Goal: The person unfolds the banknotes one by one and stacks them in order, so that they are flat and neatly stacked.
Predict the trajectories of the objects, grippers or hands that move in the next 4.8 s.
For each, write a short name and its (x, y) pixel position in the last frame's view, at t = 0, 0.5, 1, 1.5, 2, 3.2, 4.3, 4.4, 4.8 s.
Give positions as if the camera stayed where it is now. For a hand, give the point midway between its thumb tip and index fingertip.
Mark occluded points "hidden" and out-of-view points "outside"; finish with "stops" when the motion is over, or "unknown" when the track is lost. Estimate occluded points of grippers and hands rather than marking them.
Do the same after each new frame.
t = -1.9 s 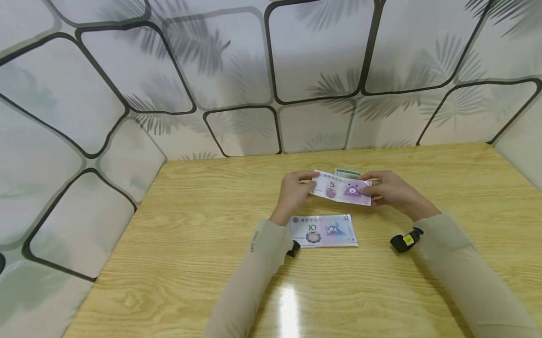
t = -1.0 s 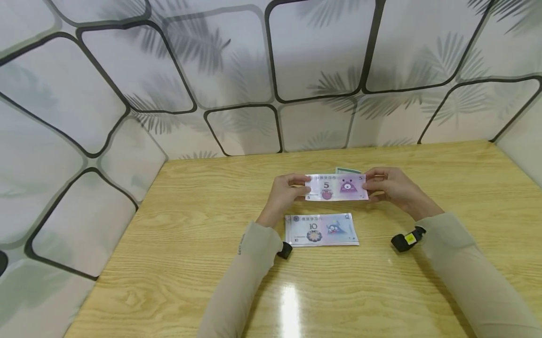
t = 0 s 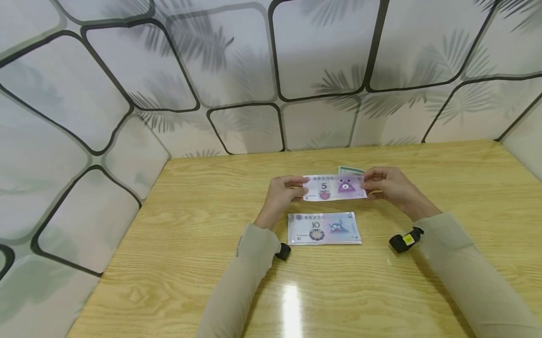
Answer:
purple 5 play banknote: (335, 188) (333, 189) (332, 190) (329, 193) (329, 199) (328, 212) (327, 223) stops
left hand: (308, 185) (304, 182) (302, 187) (298, 188) (298, 192) (297, 203) (298, 213) (298, 214) (297, 208)
right hand: (358, 184) (359, 185) (357, 185) (356, 187) (356, 193) (355, 203) (351, 213) (351, 214) (356, 209)

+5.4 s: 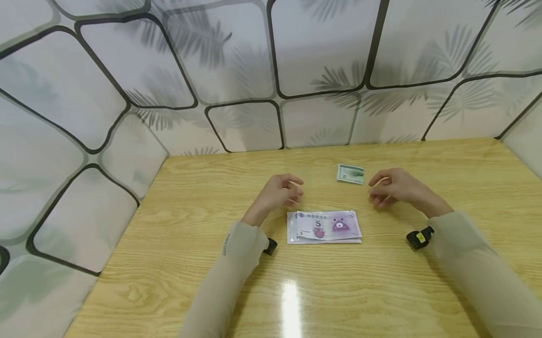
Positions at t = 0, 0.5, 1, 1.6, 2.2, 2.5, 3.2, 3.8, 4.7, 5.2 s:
green play banknote: (351, 175) (351, 175) (351, 175) (351, 175) (351, 175) (350, 175) (350, 172) (357, 168) (343, 170) (337, 172)
left hand: (302, 188) (310, 178) (316, 172) (325, 164) (335, 166) (336, 166) (339, 164) (337, 167) (318, 169) (311, 169)
right hand: (369, 189) (372, 183) (372, 176) (371, 169) (367, 168) (365, 168) (363, 166) (364, 165) (364, 167) (360, 168)

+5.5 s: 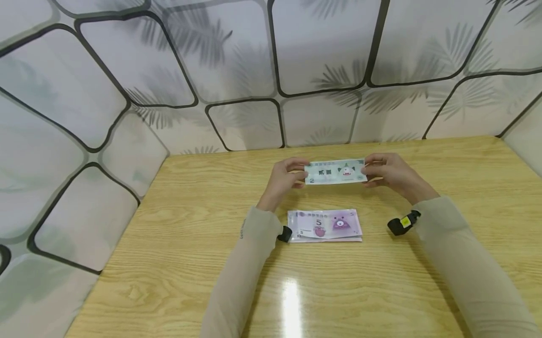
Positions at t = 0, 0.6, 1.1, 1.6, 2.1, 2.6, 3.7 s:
green play banknote: (335, 172) (332, 175) (332, 178) (332, 181) (333, 187) (333, 194) (330, 208)
left hand: (309, 168) (303, 169) (302, 173) (302, 178) (302, 182) (302, 187) (300, 201)
right hand: (360, 168) (357, 172) (358, 175) (359, 177) (360, 183) (360, 188) (357, 201)

